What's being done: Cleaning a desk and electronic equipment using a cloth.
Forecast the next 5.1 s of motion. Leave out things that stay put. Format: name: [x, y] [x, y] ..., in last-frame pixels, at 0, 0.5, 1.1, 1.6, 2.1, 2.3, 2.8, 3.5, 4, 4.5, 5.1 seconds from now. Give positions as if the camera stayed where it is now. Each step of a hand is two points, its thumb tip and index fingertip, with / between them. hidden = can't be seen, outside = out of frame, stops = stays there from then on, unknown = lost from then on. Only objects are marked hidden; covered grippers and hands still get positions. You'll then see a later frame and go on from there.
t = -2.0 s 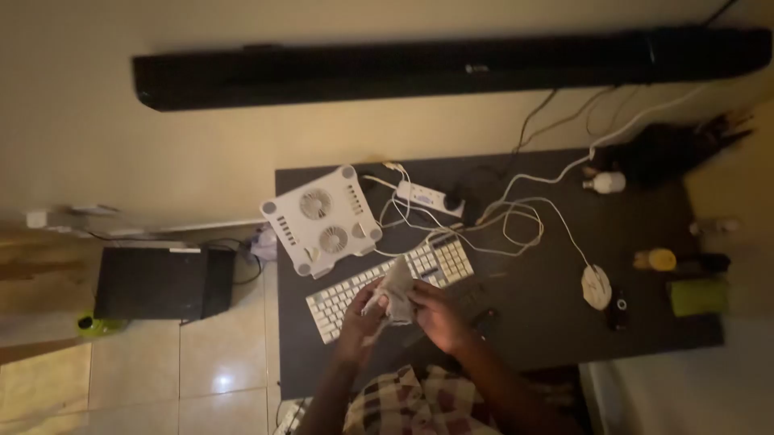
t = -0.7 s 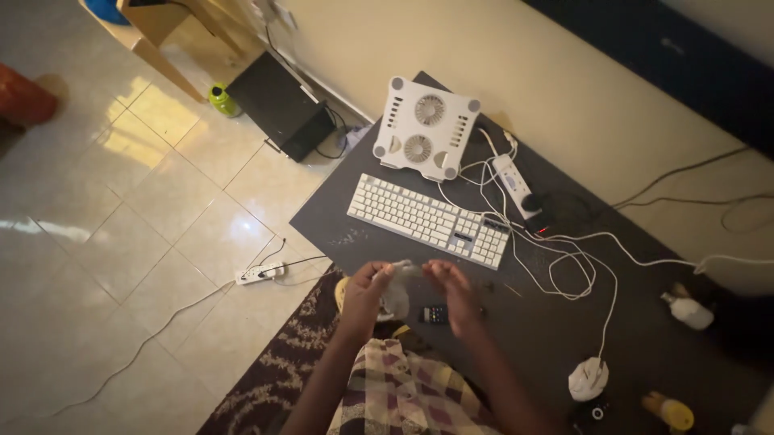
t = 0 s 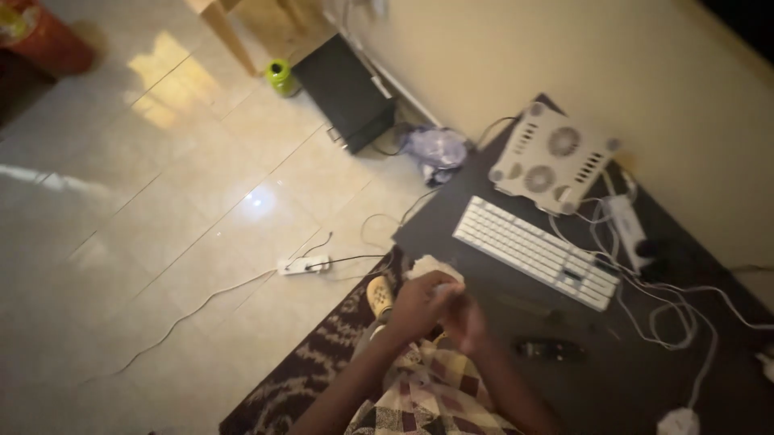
grey cleaning cloth: [433, 273] [354, 205] [384, 109] [430, 132] [479, 104] [480, 108] [452, 123] [444, 151] [470, 205] [529, 163] [560, 159]
white laptop cooling stand with two fans: [553, 158] [553, 158] [553, 158] [553, 158] [541, 97] [540, 111] [528, 120] [516, 135] [522, 146] [527, 141] [534, 143]
left hand: [456, 287]/[456, 289] [393, 216]/[389, 206] [356, 74]/[366, 62] [478, 39]/[476, 56] [543, 87]/[526, 106] [552, 99]/[533, 122] [548, 101]/[534, 121] [546, 86]/[519, 107] [543, 92]/[531, 104] [553, 92]/[537, 110] [560, 92]/[541, 108]
right hand: [453, 289]/[440, 289] [405, 230]/[388, 226] [451, 148]/[450, 136] [477, 123]/[486, 120] [503, 102]/[503, 105] [496, 101]/[494, 101] [466, 115]/[463, 115] [459, 149]/[469, 155] [483, 184]/[486, 187] [517, 136]/[537, 150] [562, 122]/[577, 152]

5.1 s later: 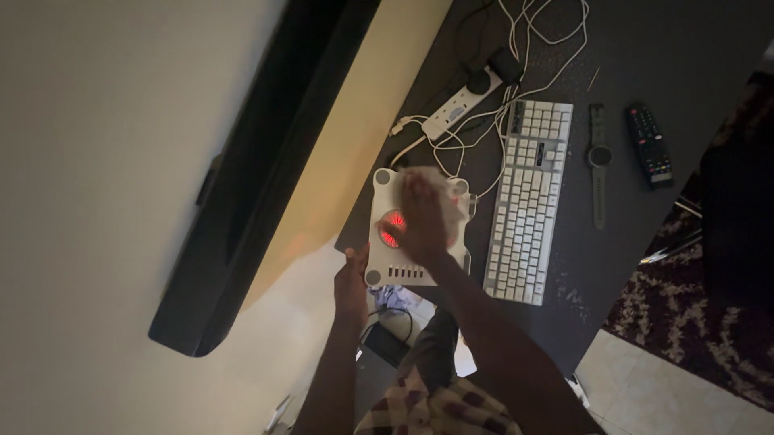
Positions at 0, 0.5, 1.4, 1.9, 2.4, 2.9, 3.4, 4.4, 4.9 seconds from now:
grey cleaning cloth: [431, 199] [434, 195] [402, 238] [401, 255] [391, 254] [441, 196] [441, 198] [440, 246] [442, 194]
left hand: [347, 252]/[371, 246] [345, 252]/[381, 246] [335, 253]/[382, 248] [330, 253]/[380, 244] [322, 258]/[376, 242] [326, 260]/[374, 245] [340, 257]/[371, 248] [346, 252]/[371, 247] [348, 253]/[374, 248]
right hand: [382, 226]/[409, 179] [382, 222]/[411, 176] [374, 295]/[378, 242] [374, 305]/[372, 261] [377, 283]/[371, 250] [403, 212]/[430, 180] [403, 208]/[435, 182] [400, 263]/[432, 231] [405, 202]/[437, 171]

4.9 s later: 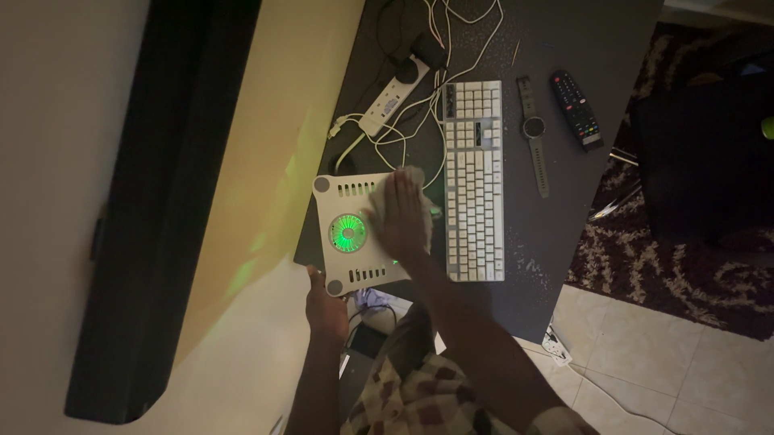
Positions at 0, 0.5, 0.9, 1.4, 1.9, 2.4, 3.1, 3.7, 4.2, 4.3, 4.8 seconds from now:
grey cleaning cloth: [403, 197] [407, 226] [392, 218] [407, 245] [402, 270] [430, 246] [399, 253] [358, 254] [290, 216] [287, 204] [276, 187]
white laptop cooling stand with two fans: [369, 231] [371, 230] [371, 230] [369, 223] [363, 227] [362, 224] [348, 226] [361, 229] [354, 236] [353, 237] [347, 233]
left hand: [307, 272]/[334, 262] [311, 271]/[337, 262] [326, 266]/[342, 260] [323, 259]/[337, 259] [319, 265]/[332, 264] [310, 263]/[337, 257] [303, 266]/[319, 275] [298, 273]/[328, 256] [315, 286]/[325, 273] stops
right hand: [365, 209]/[395, 173] [365, 254]/[396, 213] [350, 241]/[365, 192] [375, 261]/[395, 227] [393, 311]/[389, 279] [443, 265]/[451, 241] [397, 288]/[392, 262] [376, 257]/[370, 241] [287, 236]/[287, 194] [285, 223]/[283, 185] [281, 190]/[270, 179]

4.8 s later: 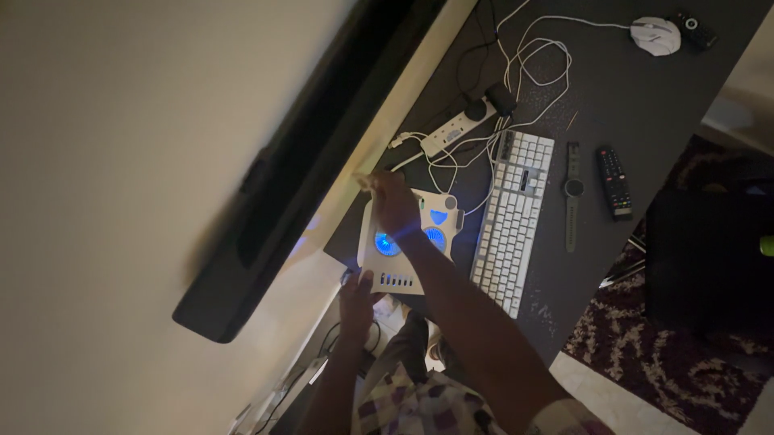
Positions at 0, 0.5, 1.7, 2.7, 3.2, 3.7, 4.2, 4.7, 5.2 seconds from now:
grey cleaning cloth: [373, 184] [377, 186] [374, 191] [414, 242] [398, 278] [419, 264] [417, 309] [490, 322] [493, 329]
white laptop cooling stand with two fans: [409, 240] [412, 241] [412, 237] [418, 238] [415, 237] [417, 233] [420, 245] [417, 256] [397, 281]
left hand: [369, 274]/[376, 269] [368, 276]/[373, 270] [373, 267]/[377, 267] [377, 268]/[378, 265] [376, 263]/[379, 263] [385, 259]/[382, 255] [387, 264]/[386, 260] [403, 269]/[396, 261] [409, 305]/[403, 306]
right hand: [376, 188]/[369, 176] [386, 199]/[376, 177] [376, 205]/[361, 195] [399, 257]/[413, 225] [394, 293]/[386, 271] [417, 284]/[414, 265] [429, 327]/[416, 306] [508, 317]/[504, 310] [512, 326]/[511, 315]

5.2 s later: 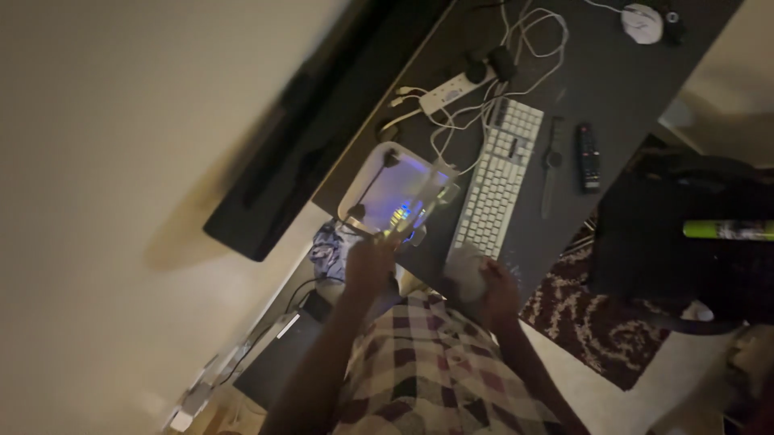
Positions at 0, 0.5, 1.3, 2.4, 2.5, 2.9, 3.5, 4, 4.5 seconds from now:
grey cleaning cloth: [467, 273] [502, 187] [533, 186] [610, 319] [613, 313] [606, 270] [577, 265] [554, 249] [648, 210]
white laptop cooling stand with two fans: [402, 203] [410, 226] [414, 247] [412, 232] [420, 227] [438, 117] stops
left hand: [395, 245]/[387, 248] [398, 272]/[388, 271] [395, 277]/[390, 279] [384, 253]/[378, 250] [381, 247]/[374, 244] [516, 289]/[505, 274] [592, 266]/[560, 244] [625, 288]/[621, 280] [559, 186]/[507, 146]
right hand: [485, 268]/[483, 260] [514, 202]/[517, 181] [544, 209]/[533, 202] [611, 335]/[612, 330] [616, 331]/[622, 326] [618, 286]/[623, 276] [580, 265]/[594, 251] [550, 265]/[540, 252] [624, 233]/[604, 214]

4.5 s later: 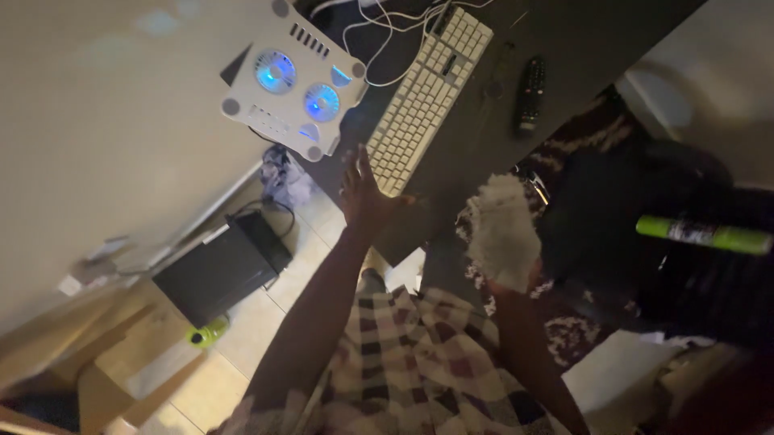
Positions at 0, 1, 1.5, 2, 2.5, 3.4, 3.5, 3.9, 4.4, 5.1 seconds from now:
grey cleaning cloth: [503, 232] [527, 188] [400, 229] [426, 178] [461, 144] [490, 71] [488, 84] [383, 81] [380, 69] [450, 34]
white keyboard: [423, 105] [414, 110] [415, 109] [413, 120] [416, 127] [413, 126] [414, 126] [418, 120] [423, 119] [406, 142]
left hand: [416, 198]/[363, 152] [399, 192]/[370, 118] [412, 195]/[380, 117] [414, 201]/[381, 126] [413, 205]/[383, 126] [418, 198]/[376, 123] [419, 195]/[373, 123] [428, 189]/[368, 127] [439, 180]/[374, 120] [408, 212]/[355, 156]
right hand: [476, 253]/[463, 231] [539, 192]/[523, 174] [389, 271]/[374, 244] [396, 206]/[389, 185] [421, 170]/[420, 140] [447, 96]/[454, 65] [440, 103]/[444, 72] [406, 128]/[400, 101] [403, 122]/[395, 98] [439, 77]/[424, 48]

